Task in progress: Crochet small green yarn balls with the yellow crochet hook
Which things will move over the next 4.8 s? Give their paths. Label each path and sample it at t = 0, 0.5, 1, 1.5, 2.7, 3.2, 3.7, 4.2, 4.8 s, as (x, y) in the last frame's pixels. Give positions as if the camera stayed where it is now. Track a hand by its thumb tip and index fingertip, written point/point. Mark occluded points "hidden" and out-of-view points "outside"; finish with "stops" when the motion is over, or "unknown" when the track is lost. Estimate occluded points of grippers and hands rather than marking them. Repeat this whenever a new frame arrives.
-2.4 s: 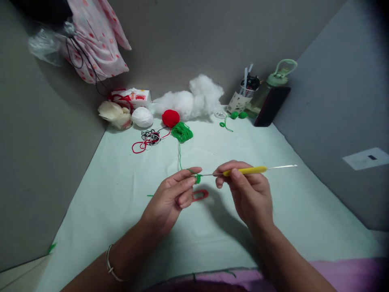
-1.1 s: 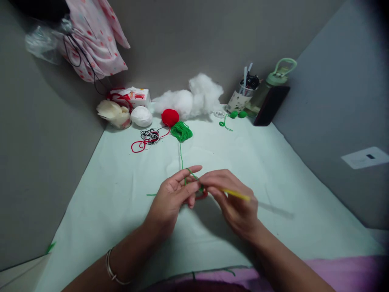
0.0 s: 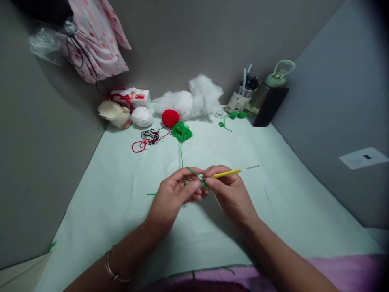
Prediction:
yellow crochet hook: (224, 174) (223, 174) (230, 178) (236, 172) (233, 193) (236, 171) (233, 180) (233, 184) (239, 179)
small green crochet piece: (204, 184) (205, 182) (201, 183) (199, 184) (199, 184) (193, 184) stops
left hand: (204, 181)/(203, 174) (206, 182)/(202, 170) (202, 180)/(199, 167) (198, 179)/(199, 168) (200, 179)/(202, 169) (197, 179)/(201, 171) (200, 180)/(201, 168) (198, 178)/(197, 168) (196, 176)/(197, 166)
right hand: (204, 179)/(205, 177) (205, 178)/(207, 174) (207, 178)/(204, 176) (220, 173)/(211, 176) (208, 184)/(199, 178) (220, 173)/(214, 174) (212, 178)/(206, 176) (209, 181)/(203, 180) (217, 179)/(208, 178)

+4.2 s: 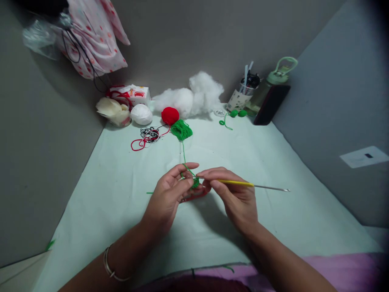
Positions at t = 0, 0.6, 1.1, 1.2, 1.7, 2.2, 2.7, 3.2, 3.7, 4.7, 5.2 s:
yellow crochet hook: (234, 182) (240, 178) (216, 214) (217, 218) (218, 210) (233, 179) (239, 204) (232, 179) (238, 186) (241, 193) (222, 206)
left hand: (198, 176)/(197, 166) (196, 175)/(197, 165) (204, 181)/(202, 165) (205, 181)/(205, 166) (206, 181)/(202, 163) (204, 181)/(204, 167) (201, 180)/(199, 166) (204, 182)/(203, 169) (199, 176)/(201, 168) (200, 177)/(201, 167) (202, 179)/(201, 165)
right hand: (210, 180)/(203, 179) (218, 178)/(208, 177) (206, 192)/(192, 190) (207, 192)/(194, 190) (206, 188)/(195, 183) (214, 177)/(207, 175) (210, 190)/(198, 185) (213, 176)/(205, 175) (215, 181)/(205, 175) (214, 185)/(204, 179) (203, 189)/(192, 182)

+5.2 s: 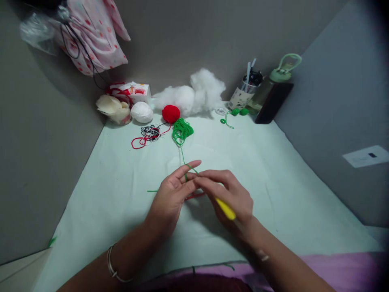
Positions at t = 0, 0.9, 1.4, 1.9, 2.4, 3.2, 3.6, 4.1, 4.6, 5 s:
yellow crochet hook: (224, 205) (235, 175) (238, 179) (215, 208) (236, 182) (235, 184) (244, 168) (243, 176) (238, 175) (226, 205)
right hand: (205, 187)/(194, 180) (216, 176)/(209, 174) (214, 176)/(207, 174) (206, 190)/(194, 184) (211, 178)/(203, 176) (210, 182)/(200, 178) (225, 169)/(216, 170) (219, 178)/(208, 176) (217, 175)/(209, 174) (210, 185)/(199, 179)

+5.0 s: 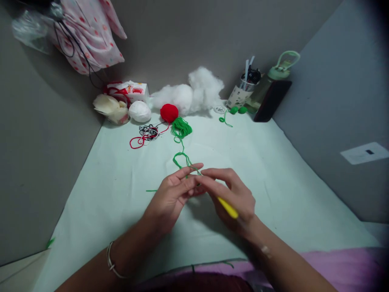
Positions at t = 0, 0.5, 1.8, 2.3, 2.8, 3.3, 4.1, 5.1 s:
yellow crochet hook: (226, 204) (236, 173) (245, 182) (229, 176) (225, 173) (223, 176) (227, 175) (230, 174)
left hand: (201, 174)/(202, 165) (205, 177)/(204, 166) (200, 175)/(205, 166) (205, 180)/(204, 167) (203, 177)/(202, 165) (203, 176)/(199, 164) (201, 178)/(197, 165) (203, 181)/(202, 165)
right hand: (210, 184)/(198, 178) (215, 172)/(208, 172) (219, 176)/(209, 172) (206, 177)/(200, 174) (203, 179)/(202, 174) (200, 181)/(202, 175) (200, 181)/(206, 177) (202, 177)/(209, 176)

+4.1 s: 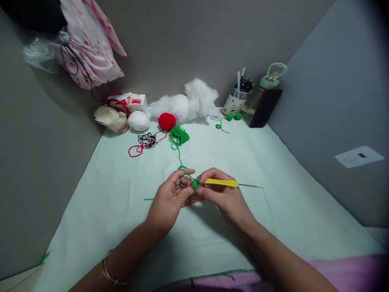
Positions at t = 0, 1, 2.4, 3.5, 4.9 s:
yellow crochet hook: (221, 182) (225, 181) (226, 187) (237, 182) (236, 185)
right hand: (195, 189)/(202, 184) (197, 184)/(204, 183) (205, 181)/(201, 178) (222, 180)/(209, 182) (214, 183)/(202, 188)

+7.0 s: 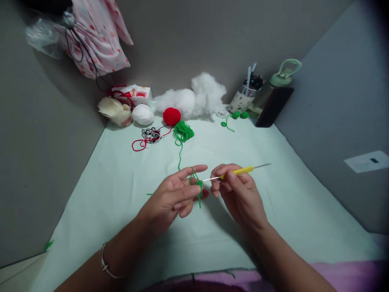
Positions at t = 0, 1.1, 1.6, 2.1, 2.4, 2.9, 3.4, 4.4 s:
yellow crochet hook: (236, 172) (246, 176) (252, 176) (239, 174) (245, 176) (251, 210) (220, 222) (239, 181)
left hand: (205, 185)/(207, 169) (203, 177)/(200, 163) (202, 177)/(202, 169) (206, 183)/(204, 169) (204, 183)/(203, 170) (204, 184)/(201, 169) (212, 191)/(202, 163) (206, 183)/(205, 173)
right hand: (227, 171)/(218, 176) (227, 173)/(217, 175) (231, 174)/(221, 175) (224, 173)/(213, 174) (231, 175)/(218, 179) (220, 199)/(203, 197) (201, 198)/(198, 188) (221, 180)/(212, 179)

